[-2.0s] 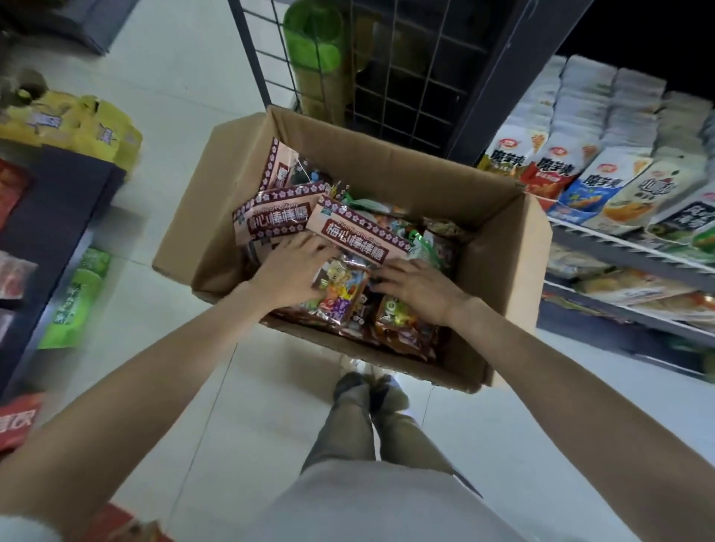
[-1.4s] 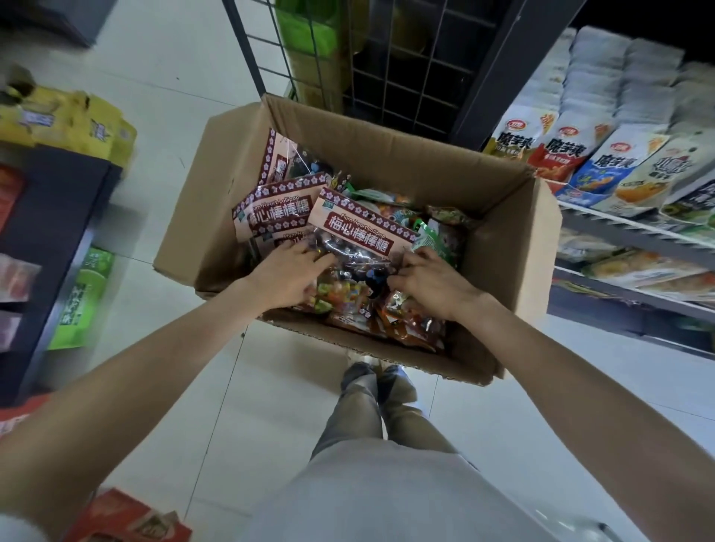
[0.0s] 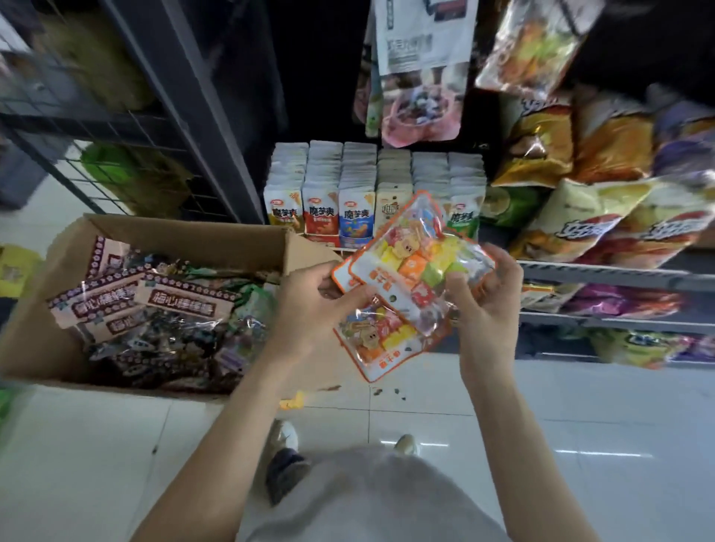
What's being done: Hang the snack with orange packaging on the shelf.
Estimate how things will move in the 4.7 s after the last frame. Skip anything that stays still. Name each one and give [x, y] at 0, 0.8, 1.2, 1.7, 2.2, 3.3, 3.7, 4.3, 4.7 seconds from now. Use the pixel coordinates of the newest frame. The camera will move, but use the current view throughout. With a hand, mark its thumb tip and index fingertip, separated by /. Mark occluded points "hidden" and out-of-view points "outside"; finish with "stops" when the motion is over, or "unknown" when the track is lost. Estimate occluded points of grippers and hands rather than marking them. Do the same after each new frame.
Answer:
orange-edged candy packet: [442, 268] [670, 82] [628, 52] [597, 25] outside outside outside outside hidden
orange-edged candy packet: [385, 259] [580, 86] [548, 78] [561, 71] [602, 74] [657, 42] [637, 43] [618, 38] [591, 9]
orange-edged candy packet: [382, 336] [467, 210] [436, 207] [430, 207] [455, 216] [523, 170] [515, 169] [509, 157] [500, 117]
left hand: [374, 288]/[367, 278] [490, 155]/[490, 146] [467, 134]/[460, 128] [470, 129]/[471, 122] [491, 122]/[494, 120] [535, 81]/[540, 56] [540, 86]/[535, 50] [528, 73]/[526, 40] [529, 40]/[518, 7]
right hand: [451, 272]/[480, 248] [626, 128]/[681, 93] [584, 106]/[627, 96] [565, 60]/[600, 72] [517, 172]/[514, 168] [602, 111]/[635, 73] [593, 101]/[625, 57] [583, 94]/[611, 52] [573, 59]/[606, 17]

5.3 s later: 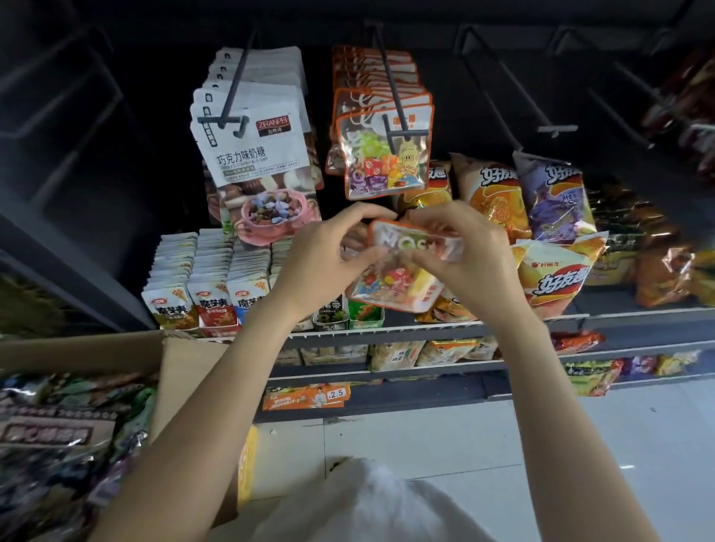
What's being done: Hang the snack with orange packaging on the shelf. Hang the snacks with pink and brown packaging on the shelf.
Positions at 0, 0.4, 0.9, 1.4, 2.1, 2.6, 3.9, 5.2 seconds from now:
orange-edged candy packet: [402, 268] [389, 235] [391, 191] [378, 161] [370, 159] stops
pink packet of pastel candy: hidden hidden hidden hidden hidden hidden [79, 464] [371, 405]
packet of brown pebble candy: hidden hidden hidden hidden hidden hidden [59, 526] [289, 429]
left hand: [388, 251]/[394, 207] [353, 266]/[331, 235] [362, 221]/[343, 162] [372, 194]/[340, 128] [357, 231]/[340, 183] [58, 520]/[75, 486] [62, 521]/[60, 519] [305, 366]/[294, 342]
right hand: [404, 254]/[412, 213] [415, 250]/[418, 233] [424, 191]/[447, 161] [398, 173]/[413, 141] [414, 224]/[414, 207] [202, 437]/[189, 421] [115, 449]/[99, 442] [425, 368]/[414, 354]

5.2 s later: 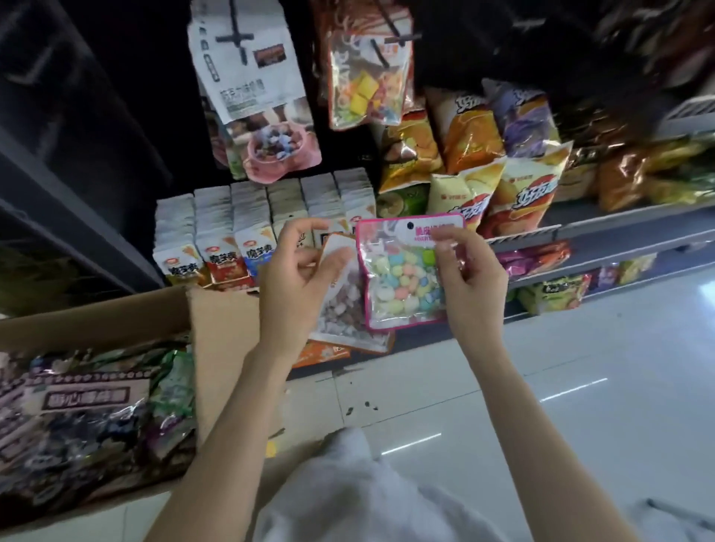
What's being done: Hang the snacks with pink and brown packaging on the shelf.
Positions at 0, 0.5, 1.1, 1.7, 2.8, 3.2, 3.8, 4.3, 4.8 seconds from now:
pink packet of pastel candy: [407, 272] [567, 145] [710, 65] [688, 64] [637, 22] stops
packet of brown pebble candy: [344, 300] [516, 158] [605, 104] [605, 104] [624, 97] [601, 83] [566, 58] [539, 15] [539, 15]
left hand: [349, 247]/[336, 230] [539, 130]/[538, 105] [606, 71]/[604, 67] [603, 71]/[601, 76] [627, 62]/[621, 48] [603, 61]/[591, 19] [567, 72]/[551, 27] [541, 67]/[536, 13] [500, 196]/[490, 185]
right hand: [443, 244]/[433, 232] [567, 146]/[593, 101] outside [696, 53]/outside [639, 88]/[670, 51] [621, 72]/[618, 48] [584, 54]/[595, 23] [558, 74]/[558, 58] [536, 192]/[530, 176]

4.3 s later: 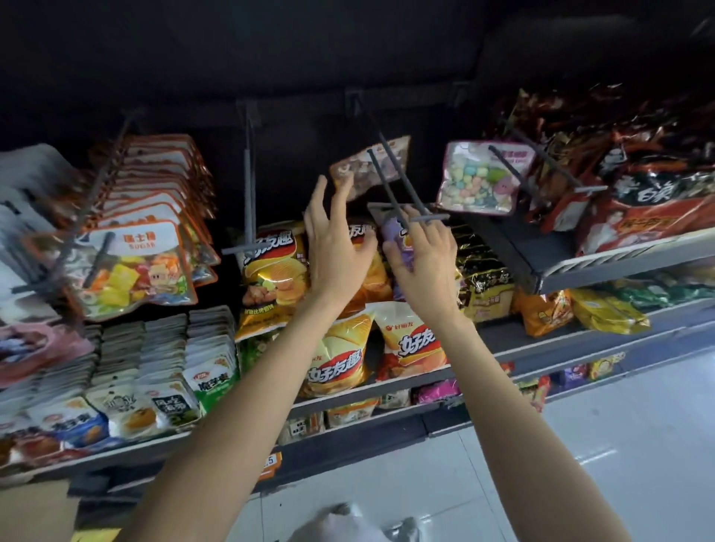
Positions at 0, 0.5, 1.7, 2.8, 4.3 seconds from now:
left hand: [372, 231]/[351, 178] [261, 445]/[265, 415] outside outside outside
right hand: [390, 240]/[399, 216] [306, 445]/[308, 411] outside outside outside

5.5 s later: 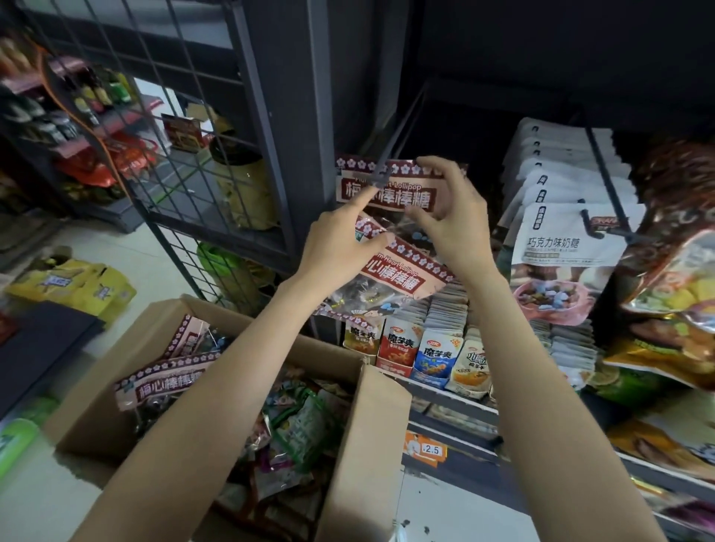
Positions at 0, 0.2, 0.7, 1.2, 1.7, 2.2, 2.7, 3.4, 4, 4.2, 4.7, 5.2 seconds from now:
pink and brown lollipop bag: [393, 207] [407, 185] [417, 168] [417, 168] [417, 168] [417, 168] hidden hidden hidden hidden hidden hidden
pink and brown lollipop bag: [382, 277] [385, 277] [406, 271] [403, 234] [395, 221] [400, 196] [406, 198] stops
pink and brown lollipop bag: [168, 393] [168, 393] [168, 393] [168, 393] [168, 393] [168, 393] [168, 393] [164, 388] [177, 405] [204, 395] [244, 405] [246, 408]
pink and brown lollipop bag: [195, 338] [195, 338] [195, 338] [195, 338] [195, 338] [195, 338] [195, 338] [195, 338] [195, 338] [195, 338] [209, 364] [198, 374]
left hand: [392, 230]/[375, 176] [395, 236]/[387, 193] [362, 225]/[323, 185] [407, 244]/[360, 189] [410, 239]/[359, 181] [417, 221]/[386, 163] [396, 239]/[392, 207] [160, 418]/[174, 391] [179, 397]/[193, 381] [183, 376]/[195, 366] [209, 365]/[211, 321] [192, 375]/[216, 325]
right hand: [410, 204]/[419, 163] [426, 182]/[434, 140] [456, 232]/[476, 204] [443, 202]/[437, 180] [425, 192]/[419, 166] [428, 183]/[430, 149] [440, 225]/[440, 195] [265, 420]/[261, 401] [216, 409]/[236, 365] [227, 390]/[239, 378] [277, 395]/[295, 378] [277, 399]/[296, 389]

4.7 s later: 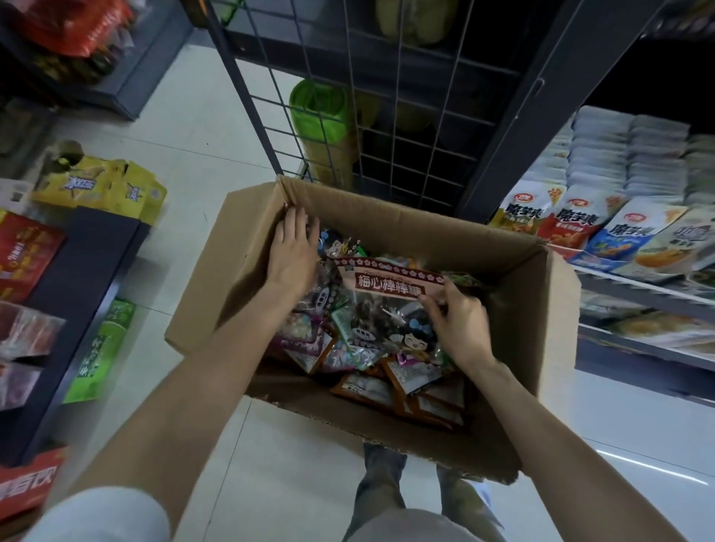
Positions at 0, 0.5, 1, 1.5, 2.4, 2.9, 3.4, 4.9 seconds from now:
pink and brown lollipop bag: [389, 307] [393, 311] [421, 321] [698, 408] outside outside outside hidden
pink and brown lollipop bag: [318, 263] [308, 275] [306, 308] [505, 249] outside outside outside outside
left hand: [316, 264]/[311, 211] [301, 276]/[316, 216] [298, 282]/[315, 249] [594, 179]/[622, 137] outside outside outside outside
right hand: [424, 293]/[437, 273] [426, 298]/[440, 285] [462, 301]/[459, 296] [679, 269]/[662, 214] outside outside outside outside

